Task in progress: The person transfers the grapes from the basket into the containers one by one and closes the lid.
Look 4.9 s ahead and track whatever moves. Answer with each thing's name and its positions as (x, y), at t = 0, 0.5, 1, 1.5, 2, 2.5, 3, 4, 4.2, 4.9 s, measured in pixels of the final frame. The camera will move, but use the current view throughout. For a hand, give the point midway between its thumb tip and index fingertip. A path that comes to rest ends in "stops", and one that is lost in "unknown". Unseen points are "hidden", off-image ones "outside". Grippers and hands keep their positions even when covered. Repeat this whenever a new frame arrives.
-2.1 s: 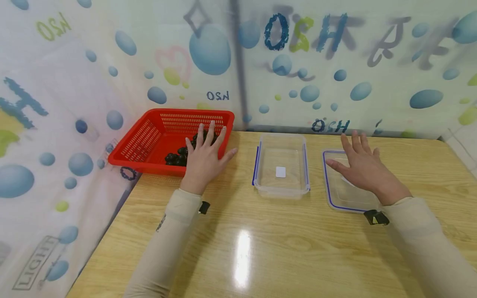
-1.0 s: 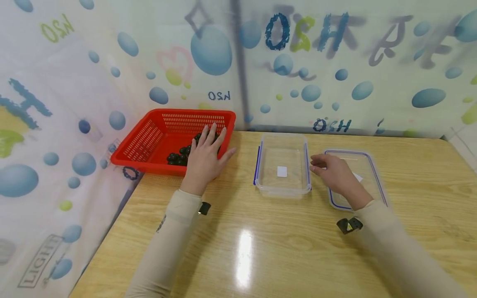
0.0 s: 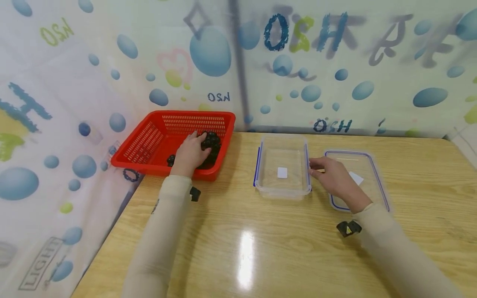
bunch of dark grapes: (172, 161) (172, 161) (173, 160) (172, 162) (174, 162) (173, 162) (191, 137) (279, 131) (291, 139) (292, 156)
left hand: (204, 141) (203, 153) (200, 155) (200, 156) (199, 154) (196, 149) (188, 126) (276, 125) (288, 134) (293, 153)

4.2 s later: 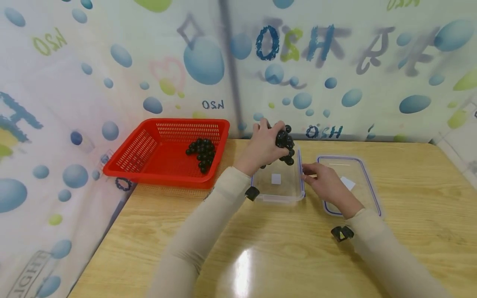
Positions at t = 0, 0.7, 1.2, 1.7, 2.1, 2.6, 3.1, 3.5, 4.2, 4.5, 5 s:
bunch of dark grapes: (282, 145) (284, 161) (284, 162) (286, 164) (286, 166) (286, 166) (286, 166) (282, 164) (285, 159) stops
left hand: (281, 140) (286, 158) (284, 156) (286, 158) (287, 160) (287, 160) (289, 160) (288, 153) (222, 122) (206, 131) (211, 149)

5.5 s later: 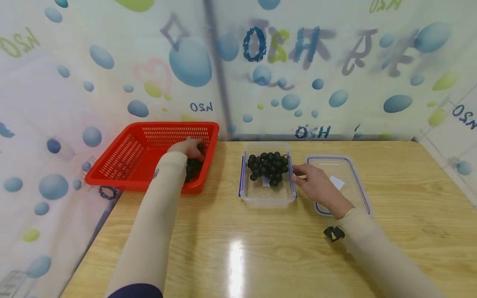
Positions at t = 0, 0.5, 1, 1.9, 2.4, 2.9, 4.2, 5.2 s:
bunch of dark grapes: (195, 162) (190, 155) (195, 137) (261, 167) (268, 177) (269, 184) (273, 192) (273, 188)
left hand: (201, 153) (194, 149) (196, 132) (264, 165) (267, 178) (269, 189) (281, 192) (279, 187)

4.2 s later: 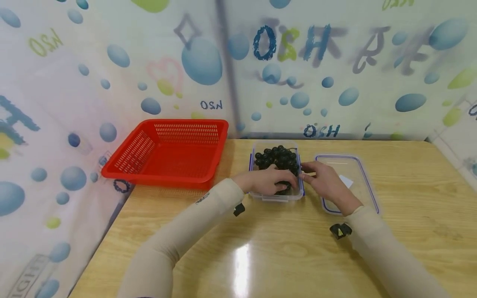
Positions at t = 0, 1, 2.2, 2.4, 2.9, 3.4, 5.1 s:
bunch of dark grapes: (282, 186) (282, 182) (282, 181) (285, 180) (271, 186) stops
left hand: (288, 189) (287, 184) (288, 176) (289, 174) (311, 149) (324, 164) (316, 169)
right hand: (297, 169) (296, 169) (295, 169) (296, 168) (336, 161) (368, 170) (373, 178)

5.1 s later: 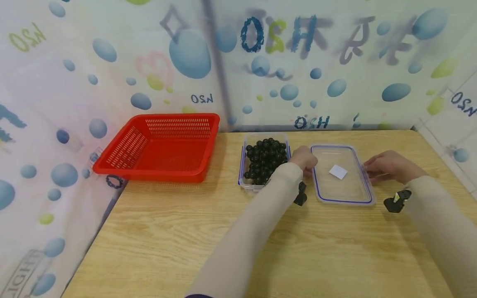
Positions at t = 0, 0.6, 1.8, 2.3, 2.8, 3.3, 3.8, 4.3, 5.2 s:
clear plastic lid with blue seal: (341, 174) (335, 164) (278, 145) (264, 148) (266, 129) (271, 115) (272, 108) (272, 106) (271, 127)
left hand: (306, 161) (301, 153) (247, 137) (234, 140) (236, 123) (236, 115) (235, 112) (235, 110) (239, 118)
right hand: (361, 168) (356, 158) (301, 135) (286, 137) (291, 126) (296, 115) (300, 112) (303, 109) (296, 115)

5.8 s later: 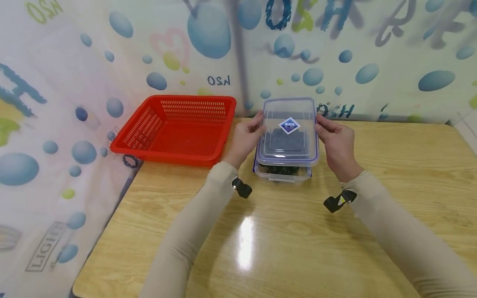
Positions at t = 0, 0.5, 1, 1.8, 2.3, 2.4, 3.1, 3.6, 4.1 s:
clear plastic lid with blue seal: (289, 129) (286, 138) (285, 142) (284, 144) stops
left hand: (260, 118) (260, 126) (261, 132) (260, 134) (260, 135) (260, 135) (255, 140) stops
right hand: (313, 119) (307, 132) (306, 136) (304, 138) (304, 139) (305, 140) (310, 143) (305, 142) (304, 142)

